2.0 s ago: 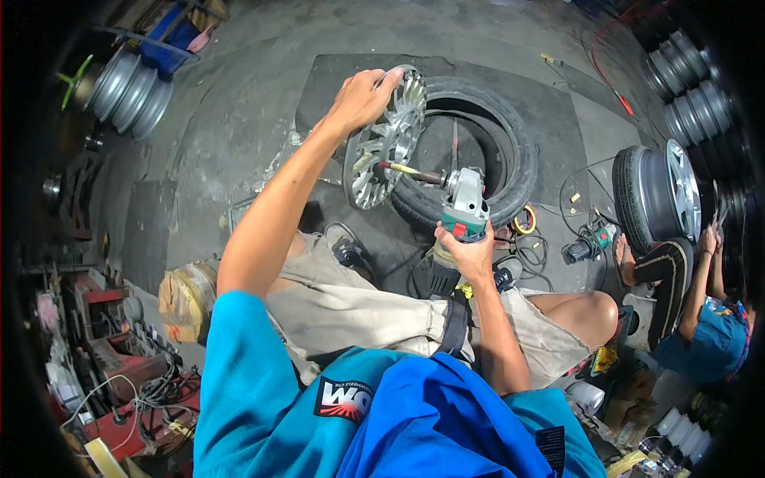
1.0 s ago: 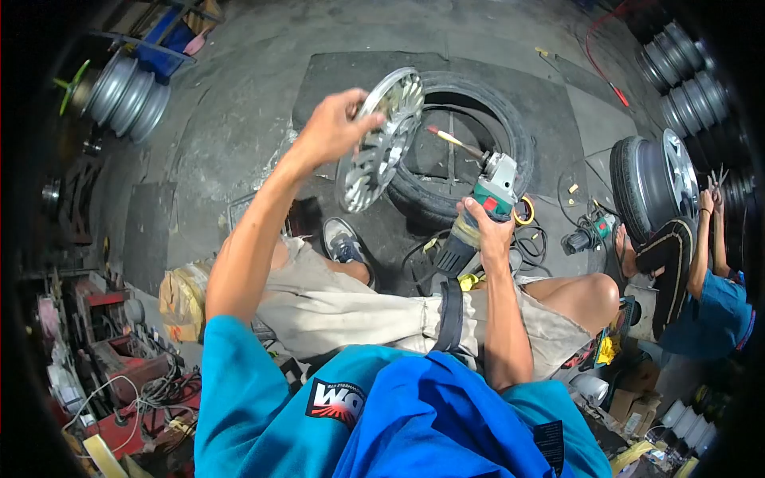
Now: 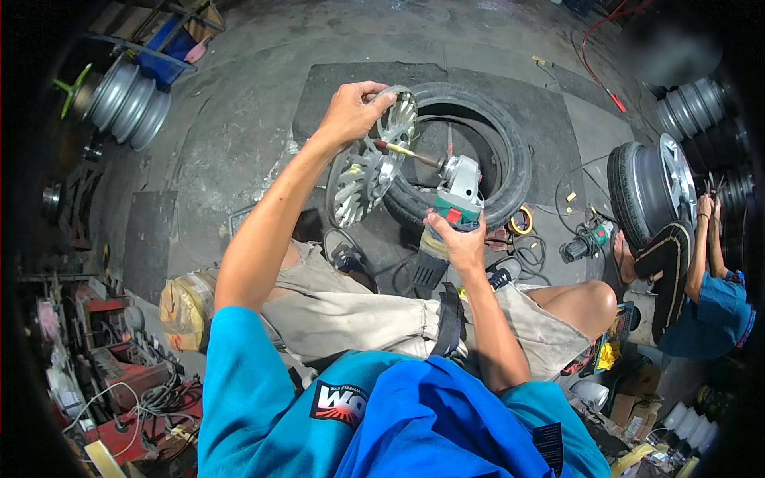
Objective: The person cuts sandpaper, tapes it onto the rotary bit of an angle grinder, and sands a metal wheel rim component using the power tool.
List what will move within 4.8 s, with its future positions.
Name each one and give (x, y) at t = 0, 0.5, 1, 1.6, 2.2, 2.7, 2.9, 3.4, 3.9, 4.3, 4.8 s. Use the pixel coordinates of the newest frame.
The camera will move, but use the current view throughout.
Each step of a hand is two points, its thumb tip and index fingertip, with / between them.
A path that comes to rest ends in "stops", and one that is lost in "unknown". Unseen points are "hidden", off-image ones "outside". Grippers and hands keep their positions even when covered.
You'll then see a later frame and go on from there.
silver spoked wheel disc: (373, 155) (373, 156) (376, 158) (376, 154) (379, 152) (383, 145) stops
left hand: (393, 98)/(385, 91) (391, 97)/(383, 91) (396, 100)/(389, 94) (398, 90)/(391, 87) (403, 83)/(394, 81) (409, 82)/(401, 79) (411, 83)/(404, 79) (410, 83)/(403, 81) (408, 81)/(403, 82) (404, 76)/(400, 82) (413, 80)/(411, 84)

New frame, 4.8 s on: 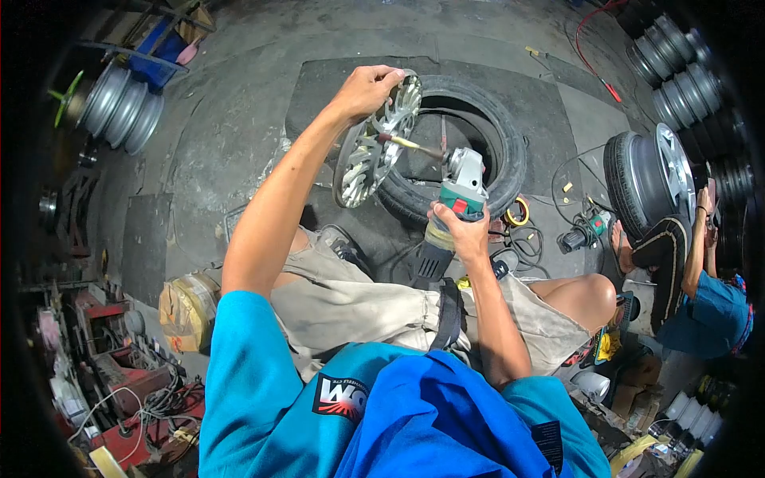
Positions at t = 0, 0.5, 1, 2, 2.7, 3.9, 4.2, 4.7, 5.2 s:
green angle grinder with sanding bit: (458, 206) (451, 221) (471, 216) (448, 200) (447, 207) (455, 216) (461, 213) (457, 207) (455, 206)
left hand: (404, 73)/(402, 77) (391, 83)/(381, 81) (372, 122)/(361, 114) (379, 89)/(373, 87) (380, 85)/(372, 85) (386, 91)/(378, 90) (374, 109)/(366, 92) (386, 95)/(380, 84) (394, 86)/(386, 80)
right hand: (435, 208)/(448, 195) (431, 223)/(447, 206) (455, 213)/(457, 209) (423, 199)/(448, 184) (422, 209)/(444, 192) (431, 213)/(454, 198) (438, 210)/(458, 197) (432, 207)/(461, 192) (432, 203)/(454, 190)

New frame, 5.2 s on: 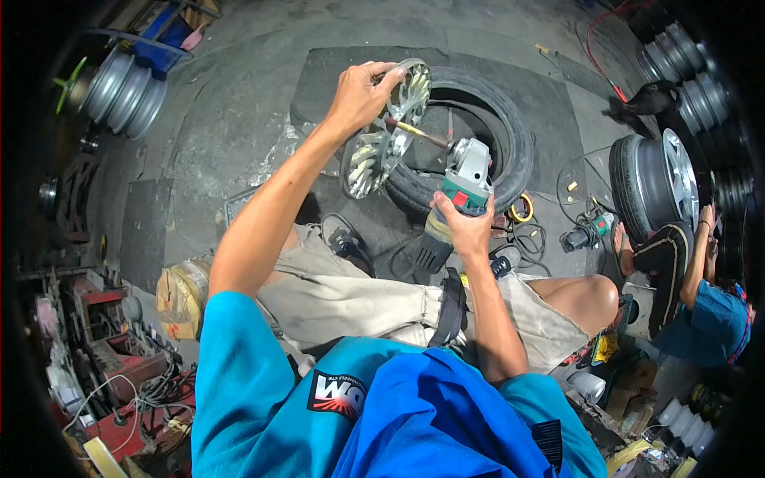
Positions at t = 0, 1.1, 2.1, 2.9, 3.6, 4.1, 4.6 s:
silver spoked wheel disc: (386, 129) (389, 130) (387, 129) (386, 128) (385, 129) (388, 119) (372, 134)
green angle grinder with sanding bit: (460, 200) (459, 198) (459, 203) (454, 207) (457, 208) (475, 210) (465, 202)
left hand: (403, 74)/(395, 67) (405, 71)/(403, 69) (399, 66)/(396, 68) (396, 64)/(390, 66) (397, 68)/(389, 67) (385, 92)/(375, 82) (390, 71)/(380, 70)
right hand: (437, 195)/(460, 183) (439, 192)/(455, 184) (436, 199)/(455, 185) (430, 204)/(460, 187) (433, 207)/(463, 188) (454, 208)/(474, 194) (444, 198)/(468, 184)

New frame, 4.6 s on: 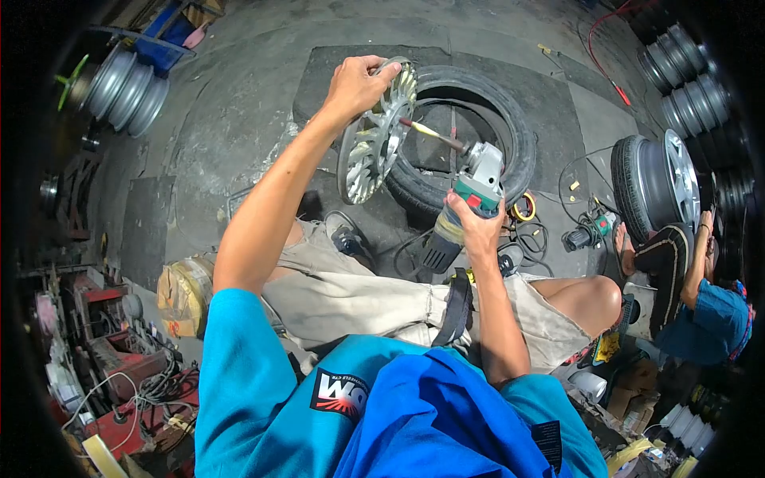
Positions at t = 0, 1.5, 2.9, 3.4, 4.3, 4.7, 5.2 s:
silver spoked wheel disc: (378, 131) (381, 132) (391, 121) (391, 122) (389, 120) (394, 115) (379, 124)
left hand: (397, 69)/(386, 67) (405, 69)/(397, 68) (411, 71)/(402, 60) (415, 73)/(405, 61) (407, 68)/(397, 58) (393, 83)/(375, 84) (405, 68)/(394, 69)
right hand: (450, 197)/(473, 183) (435, 203)/(462, 186) (444, 194)/(463, 181) (442, 192)/(467, 177) (436, 200)/(463, 183) (438, 209)/(463, 194) (451, 206)/(469, 193)

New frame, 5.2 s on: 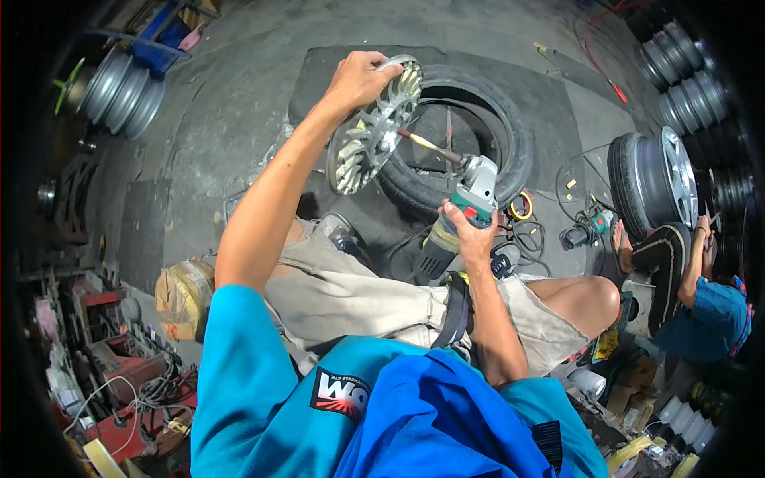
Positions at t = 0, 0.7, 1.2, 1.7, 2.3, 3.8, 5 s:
green angle grinder with sanding bit: (469, 212) (455, 192) (456, 194) (456, 203) (452, 204) (467, 208) (450, 194)
left hand: (400, 69)/(390, 70) (397, 63)/(390, 58) (402, 64)/(393, 60) (396, 62)/(388, 59) (389, 60)/(380, 58) (373, 102)/(362, 89) (389, 63)/(380, 61)
right hand: (448, 207)/(466, 194) (434, 188)/(457, 174) (435, 188)/(458, 173) (434, 199)/(459, 181) (430, 200)/(458, 183) (447, 206)/(469, 196) (427, 192)/(451, 176)

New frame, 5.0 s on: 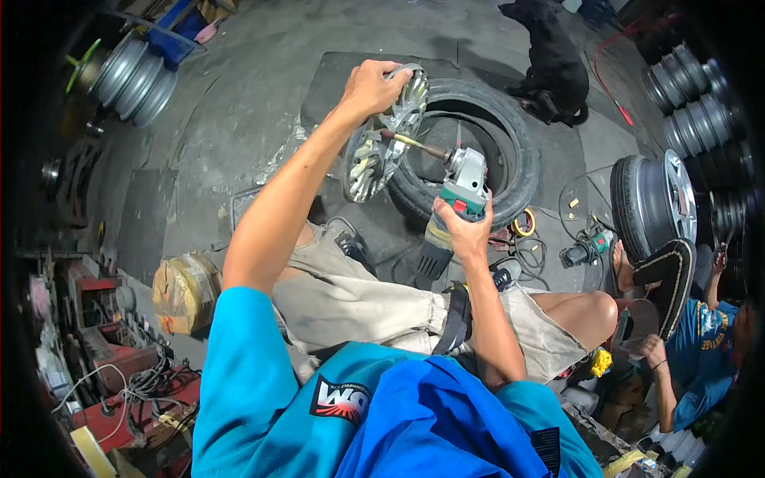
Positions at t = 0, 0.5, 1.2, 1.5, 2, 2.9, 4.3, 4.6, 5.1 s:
silver spoked wheel disc: (386, 133) (388, 133) (387, 133) (390, 133) (395, 131) (399, 124) (396, 135) (393, 134) (389, 132)
green angle grinder with sanding bit: (459, 204) (454, 213) (452, 215) (450, 215) (459, 208) (476, 217) (464, 202) (461, 214) (455, 218)
left hand: (409, 72)/(400, 70) (407, 71)/(399, 70) (410, 72)/(399, 69) (412, 70)/(402, 67) (420, 68)/(411, 67) (406, 92)/(396, 88) (420, 78)/(412, 77) (416, 75)/(408, 75) (408, 69)/(401, 73)
right hand: (438, 201)/(461, 186) (433, 210)/(458, 195) (429, 212)/(455, 193) (430, 210)/(460, 189) (436, 206)/(466, 188) (455, 213)/(476, 202) (444, 197)/(465, 185) (441, 210)/(466, 195) (436, 215)/(463, 198)

